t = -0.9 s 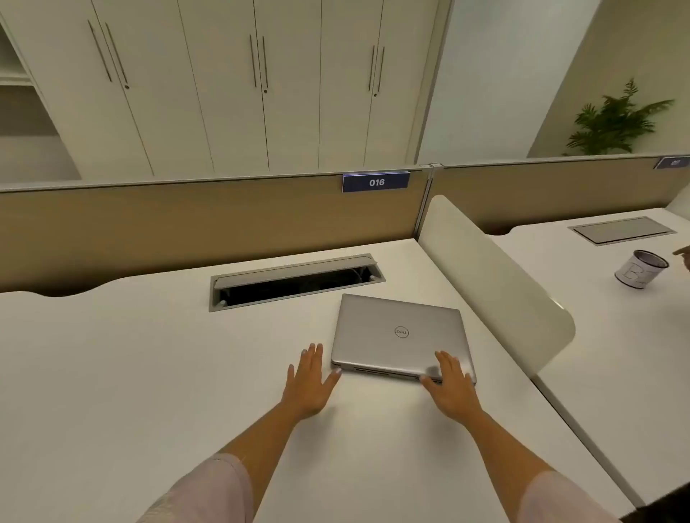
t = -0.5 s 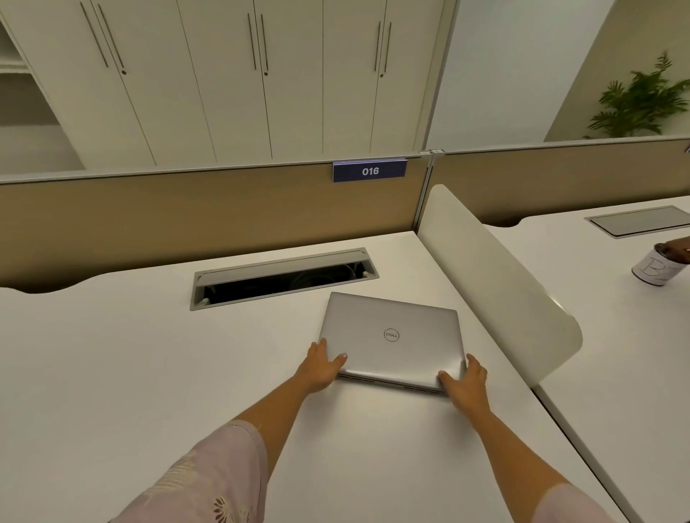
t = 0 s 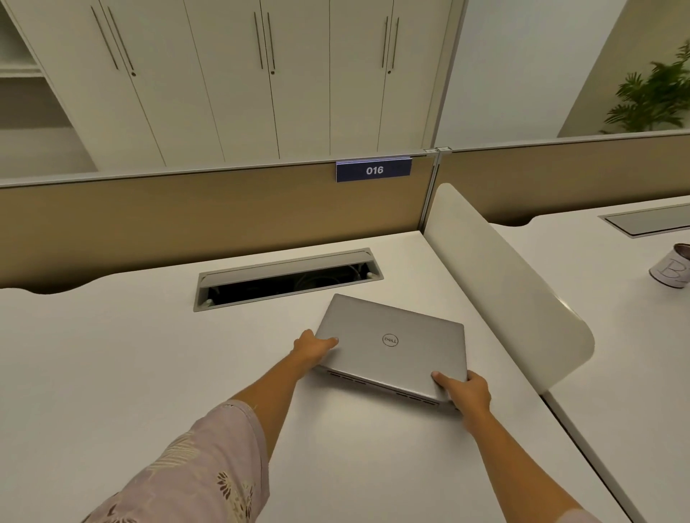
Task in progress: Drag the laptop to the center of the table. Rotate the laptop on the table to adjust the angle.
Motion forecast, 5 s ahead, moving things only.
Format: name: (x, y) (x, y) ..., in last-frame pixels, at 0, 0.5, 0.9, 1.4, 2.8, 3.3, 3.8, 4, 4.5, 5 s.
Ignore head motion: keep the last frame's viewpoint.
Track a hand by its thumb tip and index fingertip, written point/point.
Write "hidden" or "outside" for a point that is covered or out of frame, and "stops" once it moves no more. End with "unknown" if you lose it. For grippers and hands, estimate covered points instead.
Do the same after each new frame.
silver Dell laptop: (390, 342) (337, 363) (254, 386) (176, 419) (233, 432) (240, 430) (210, 442) (192, 447) (189, 456) (191, 456)
left hand: (336, 338)/(313, 336) (276, 384)/(262, 374) (187, 427)/(175, 417) (99, 476)/(90, 466) (180, 516)/outside (205, 435)/(183, 432) (176, 458)/(150, 465) (162, 476)/(130, 489) (168, 504)/(129, 505) (159, 461)/(131, 447)
right hand: (432, 375)/(451, 376) (386, 389)/(405, 380) (310, 404)/(330, 388) (237, 429)/(266, 411) (284, 412)/(289, 385) (264, 469)/(308, 432) (242, 467)/(274, 419) (226, 454)/(252, 408) (219, 442)/(245, 394) (229, 478)/(234, 440)

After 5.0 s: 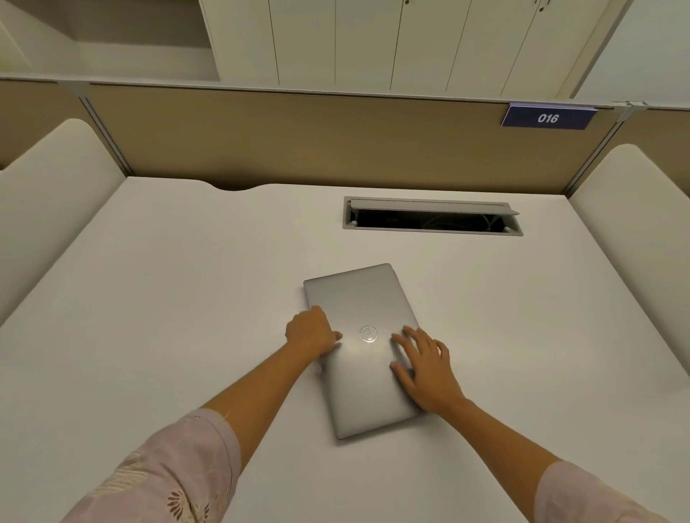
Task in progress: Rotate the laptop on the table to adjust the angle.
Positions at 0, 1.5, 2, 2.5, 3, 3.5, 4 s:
silver Dell laptop: (368, 336) (377, 314) (376, 320) (374, 312) (373, 309) stops
left hand: (340, 333)/(315, 318) (340, 312)/(295, 294) (339, 323)/(291, 311) (338, 329)/(288, 329) (341, 328)/(293, 328) (341, 326)/(296, 326) (337, 371)/(311, 341)
right hand: (394, 362)/(395, 336) (457, 350)/(441, 327) (394, 397)/(390, 363) (417, 372)/(404, 350) (423, 362)/(406, 340) (427, 353)/(405, 333) (394, 393)/(395, 361)

